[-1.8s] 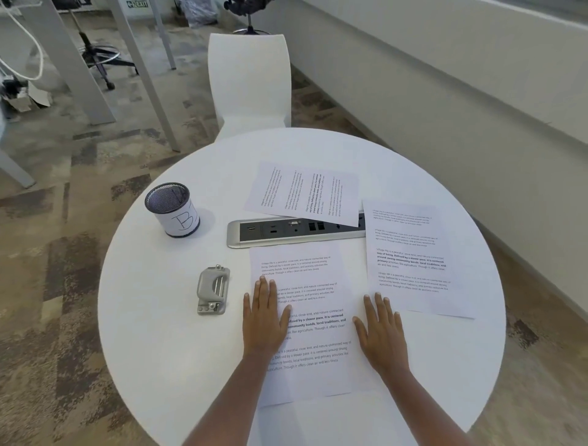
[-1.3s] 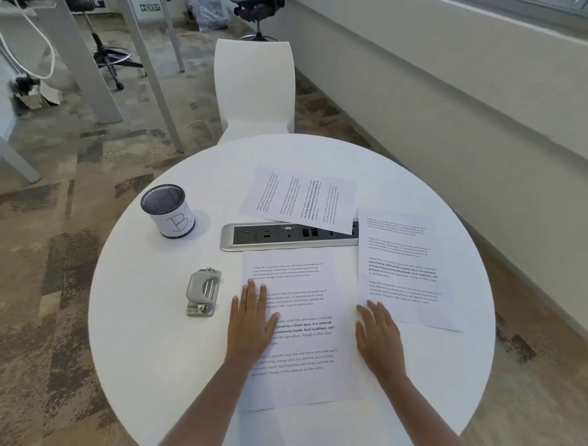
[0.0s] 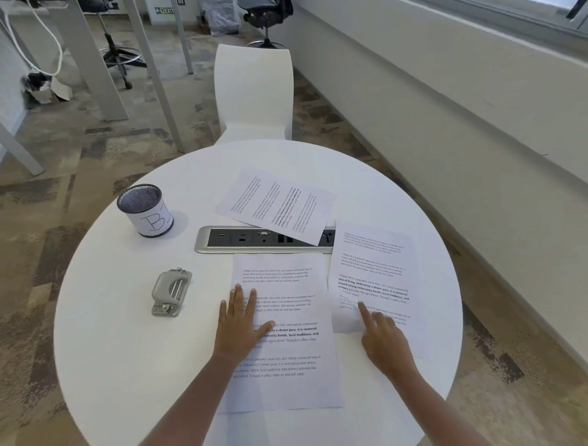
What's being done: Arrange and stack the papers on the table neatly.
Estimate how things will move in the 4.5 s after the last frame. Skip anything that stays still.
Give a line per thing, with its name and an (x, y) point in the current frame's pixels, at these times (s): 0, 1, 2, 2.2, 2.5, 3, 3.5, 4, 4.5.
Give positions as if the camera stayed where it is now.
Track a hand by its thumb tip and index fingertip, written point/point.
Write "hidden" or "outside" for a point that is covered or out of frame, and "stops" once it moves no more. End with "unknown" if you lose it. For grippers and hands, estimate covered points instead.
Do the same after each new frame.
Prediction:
printed paper sheet: (375, 283) (290, 306) (271, 296) (257, 282) (263, 272) (262, 271) (262, 269) (268, 283) (291, 285)
printed paper sheet: (280, 329) (241, 348) hidden hidden hidden hidden hidden hidden hidden
printed paper sheet: (277, 205) (277, 205) (277, 205) (277, 205) (277, 205) (280, 199) (313, 221) (334, 268) (347, 270)
left hand: (273, 321)/(250, 287) (224, 305)/(216, 308) (237, 282)/(223, 271) (222, 270)/(209, 263) (224, 268)/(207, 260) (222, 272)/(209, 262) (223, 264)/(219, 253) (225, 274)/(215, 265) (256, 276)/(259, 270)
right hand: (376, 362)/(367, 321) (323, 331)/(336, 308) (318, 316)/(330, 296) (323, 286)/(328, 268) (319, 250)/(319, 231) (308, 246)/(311, 240) (328, 284)/(320, 279) (320, 347)/(315, 344) (364, 284)/(377, 292)

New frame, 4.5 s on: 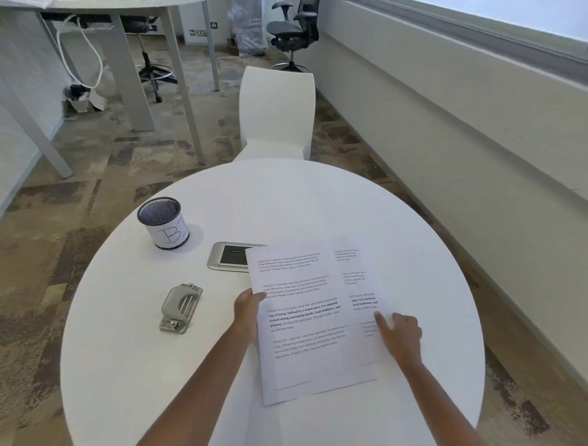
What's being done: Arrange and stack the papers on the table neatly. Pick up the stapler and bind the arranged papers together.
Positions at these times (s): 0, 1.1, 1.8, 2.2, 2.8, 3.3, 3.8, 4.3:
printed paper sheet: (301, 311) (310, 317) (298, 307) (298, 268) (304, 276) (286, 285) (305, 325) (310, 336)
printed paper sheet: (360, 299) (360, 302) (360, 282) hidden hidden hidden hidden hidden
left hand: (266, 298)/(269, 292) (282, 317)/(276, 302) (266, 292)/(266, 282) (265, 253)/(265, 243) (270, 277)/(272, 265) (256, 273)/(259, 268) (255, 332)/(256, 327) (248, 318)/(251, 313)
right hand: (378, 316)/(391, 325) (353, 349)/(366, 337) (338, 315)/(339, 304) (344, 281)/(350, 272) (337, 310)/(337, 302) (352, 317)/(349, 305) (347, 367)/(347, 352) (371, 355)/(366, 345)

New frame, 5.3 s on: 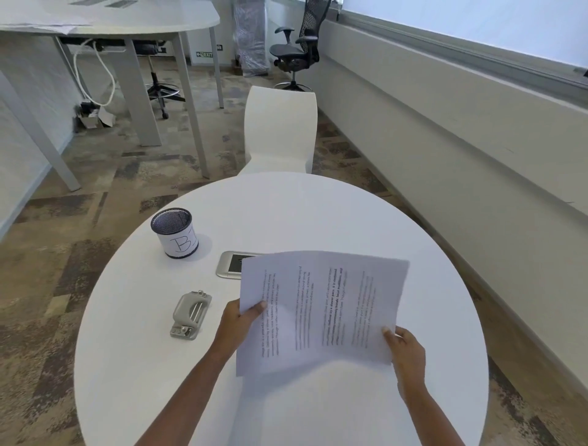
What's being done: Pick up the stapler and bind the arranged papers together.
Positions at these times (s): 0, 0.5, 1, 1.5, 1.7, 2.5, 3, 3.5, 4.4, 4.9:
printed paper sheet: (320, 308) (310, 305) (327, 332) (322, 286) (329, 263) (303, 277) (289, 295) (316, 315) (314, 304) (306, 290)
left hand: (264, 302)/(265, 300) (269, 313)/(267, 306) (268, 340)/(271, 333) (268, 284)/(276, 281) (271, 269)/(281, 262) (260, 274)/(265, 263) (262, 303)/(259, 293) (236, 307)/(239, 299) (255, 292)/(258, 287) (248, 289)/(250, 282)
right hand: (385, 330)/(384, 331) (367, 339)/(357, 339) (348, 360)/(346, 349) (354, 318)/(350, 312) (354, 300)/(353, 293) (356, 314)/(360, 332) (333, 342)/(329, 330) (380, 354)/(372, 341) (382, 333)/(375, 325) (381, 313)/(376, 310)

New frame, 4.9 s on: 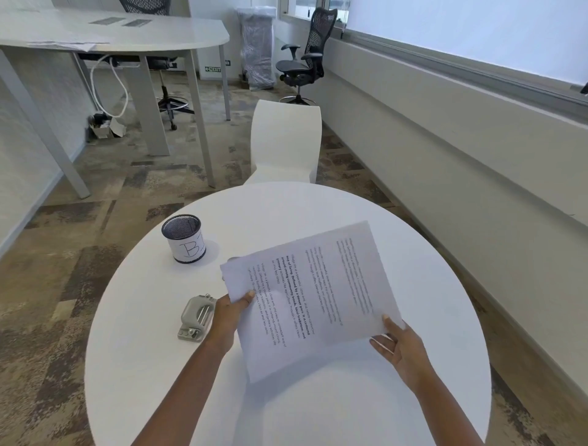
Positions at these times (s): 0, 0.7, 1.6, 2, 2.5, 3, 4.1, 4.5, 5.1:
printed paper sheet: (311, 294) (323, 309) (321, 289) (318, 299) (319, 324) (308, 337) (299, 339) (302, 344) (321, 341)
silver metal hole punch: (197, 317) (197, 317) (197, 317) (197, 317) (200, 313) (203, 316) (242, 320) (247, 325) (263, 324)
left hand: (254, 293)/(256, 286) (285, 332)/(282, 327) (267, 298)/(276, 289) (264, 306)/(270, 295) (199, 303)/(195, 295) (203, 312)/(195, 317) (240, 316)/(243, 314) (244, 323)/(246, 323) (259, 321)/(260, 322)
right hand: (383, 318)/(379, 315) (349, 344)/(347, 329) (355, 335)/(349, 321) (358, 330)/(351, 321) (359, 357)/(352, 344) (351, 370)/(342, 358) (344, 366)/(333, 356) (348, 371)/(337, 359) (365, 369)/(354, 358)

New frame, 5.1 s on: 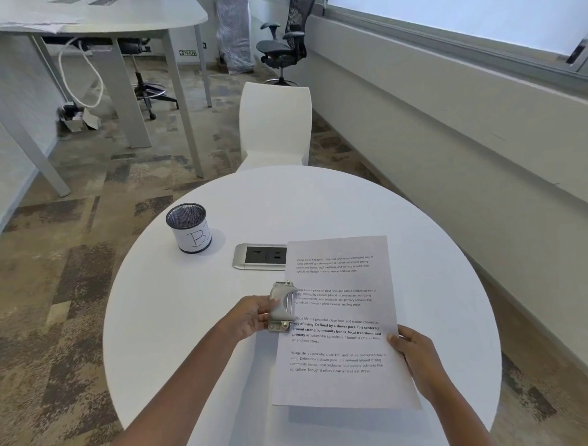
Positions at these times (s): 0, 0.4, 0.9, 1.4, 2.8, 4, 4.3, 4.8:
printed paper sheet: (342, 317) (347, 312) (343, 314) (345, 317) (331, 315) (366, 317) (362, 316) (360, 315)
silver metal hole punch: (282, 306) (288, 300) (290, 298) (281, 301) (273, 297) (230, 293) stops
left hand: (278, 304)/(280, 305) (285, 300)/(289, 298) (289, 295)/(290, 295) (282, 294)/(281, 296) (268, 284)/(273, 294) (235, 296)/(220, 297) (233, 296)/(216, 299) (230, 298)/(214, 299)
right hand: (388, 340)/(376, 331) (393, 336)/(382, 327) (391, 338)/(380, 326) (394, 337)/(383, 326) (381, 336)/(372, 326) (412, 343)/(404, 333) stops

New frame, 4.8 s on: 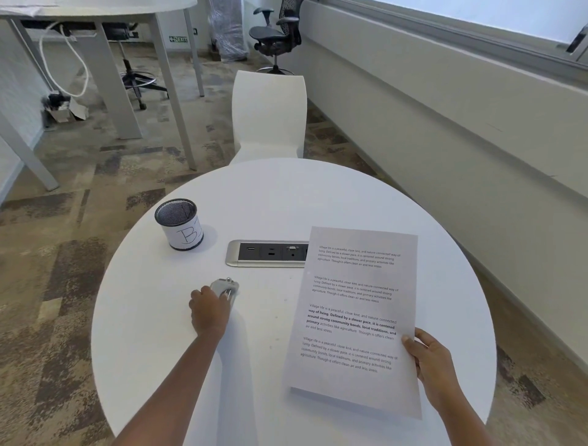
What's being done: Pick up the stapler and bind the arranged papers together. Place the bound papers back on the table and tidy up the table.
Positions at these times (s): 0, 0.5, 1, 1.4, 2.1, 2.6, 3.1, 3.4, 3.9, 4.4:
printed paper sheet: (356, 313) (361, 312) (391, 272) (401, 279) (415, 329) stops
left hand: (222, 297)/(206, 298) (308, 298)/(300, 289) (327, 276)/(336, 273) (342, 280)/(346, 283) (370, 322)/(372, 319) (368, 321)/(355, 305) (271, 305)/(272, 293) (205, 300)/(207, 289) (186, 286)/(184, 285) (184, 284)/(187, 278)
right hand: (404, 341)/(396, 331) (408, 339)/(401, 330) (429, 314)/(424, 302) (449, 308)/(443, 306) (462, 332)/(459, 328) (463, 329)/(461, 316) (364, 307)/(357, 303) (314, 291)/(309, 291) (295, 276)/(295, 286) (270, 261)/(272, 267)

